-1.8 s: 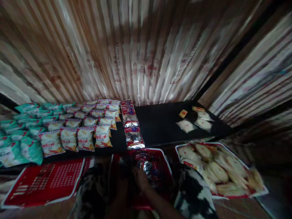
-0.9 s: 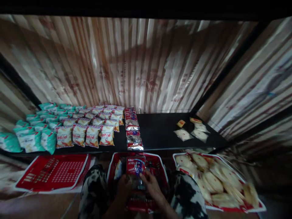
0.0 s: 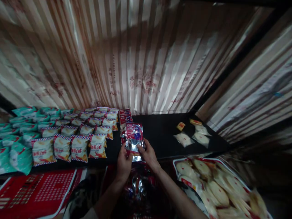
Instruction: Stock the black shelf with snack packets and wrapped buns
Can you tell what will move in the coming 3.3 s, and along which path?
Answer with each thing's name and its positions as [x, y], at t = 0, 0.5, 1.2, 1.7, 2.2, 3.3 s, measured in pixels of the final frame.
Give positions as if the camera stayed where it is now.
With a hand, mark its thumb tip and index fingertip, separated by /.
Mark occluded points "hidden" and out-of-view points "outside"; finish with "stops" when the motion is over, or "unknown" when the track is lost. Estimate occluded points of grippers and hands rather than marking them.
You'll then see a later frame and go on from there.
red and silver foil snack packet: [134, 138] [129, 126] [128, 127] [127, 123] [128, 129] [127, 127]
left hand: [131, 153]/[126, 144] [127, 137]/[126, 131] [127, 139]/[126, 135] [126, 133]/[125, 129] [126, 144]/[126, 139] [129, 145]/[130, 141]
right hand: [138, 144]/[140, 138] [134, 130]/[135, 126] [133, 132]/[133, 128] [132, 125]/[131, 123] [133, 135]/[133, 131] [122, 130]/[123, 124]

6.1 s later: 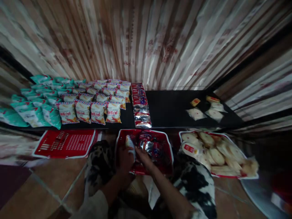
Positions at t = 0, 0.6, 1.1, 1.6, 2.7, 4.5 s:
white snack bag with striped edges: [130, 147] [143, 157] [137, 146] [123, 138] [113, 118] [115, 118]
left hand: [130, 153]/[132, 149] [146, 179]/[151, 177] [129, 149]/[126, 142] [117, 139]/[117, 130] [104, 125]/[107, 121] [106, 122]/[108, 118]
right hand: [135, 147]/[133, 150] [144, 156]/[141, 153] [142, 143]/[139, 140] [138, 140]/[144, 128] [113, 123]/[117, 119] [116, 122]/[118, 117]

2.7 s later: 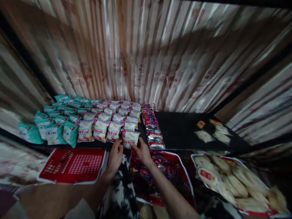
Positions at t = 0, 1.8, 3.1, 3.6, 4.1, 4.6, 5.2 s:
left hand: [121, 145]/[123, 141] [122, 143]/[123, 138] [130, 143]/[119, 134] [129, 142]/[121, 135] stops
right hand: [132, 143]/[133, 139] [133, 142]/[135, 138] [129, 142]/[133, 134] [135, 130]/[135, 127] [137, 126]/[135, 127] [136, 126]/[134, 124] [136, 126]/[135, 126]

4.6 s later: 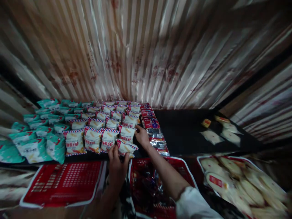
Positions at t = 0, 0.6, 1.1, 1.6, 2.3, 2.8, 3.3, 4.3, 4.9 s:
left hand: [126, 153]/[118, 145] [126, 153]/[118, 145] [126, 152]/[118, 144] [125, 152]/[117, 144] [120, 154]/[116, 146] [111, 158]/[108, 150] [112, 158]/[109, 149] [113, 159]/[115, 156] [122, 159]/[126, 152]
right hand: [134, 131]/[132, 128] [134, 133]/[133, 132] [131, 135]/[132, 131] [137, 146]/[135, 140] [128, 149]/[129, 142] [127, 149]/[130, 142] [127, 148]/[129, 145] [130, 152]/[132, 146] [137, 138]/[134, 131]

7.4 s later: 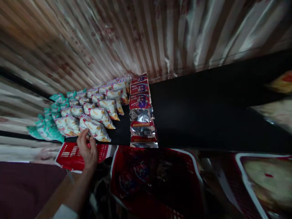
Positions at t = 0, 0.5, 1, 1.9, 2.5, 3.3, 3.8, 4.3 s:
white snack bag with striped edges: [95, 128] [96, 129] [91, 129] [90, 134] [92, 133] [97, 129] stops
wrapped bun with red label: hidden hidden hidden [201, 188] [168, 186] stops
left hand: [92, 137]/[89, 130] [93, 137]/[89, 130] [92, 139]/[88, 130] [88, 149]/[82, 139] [90, 146]/[89, 136] [87, 136]/[80, 131] [90, 133]/[82, 130] [92, 135]/[82, 131]

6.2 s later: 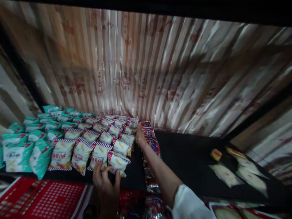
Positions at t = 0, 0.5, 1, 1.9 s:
left hand: [117, 169]/[111, 168] [118, 169]/[112, 168] [113, 185]/[112, 172] [115, 184]/[113, 170]

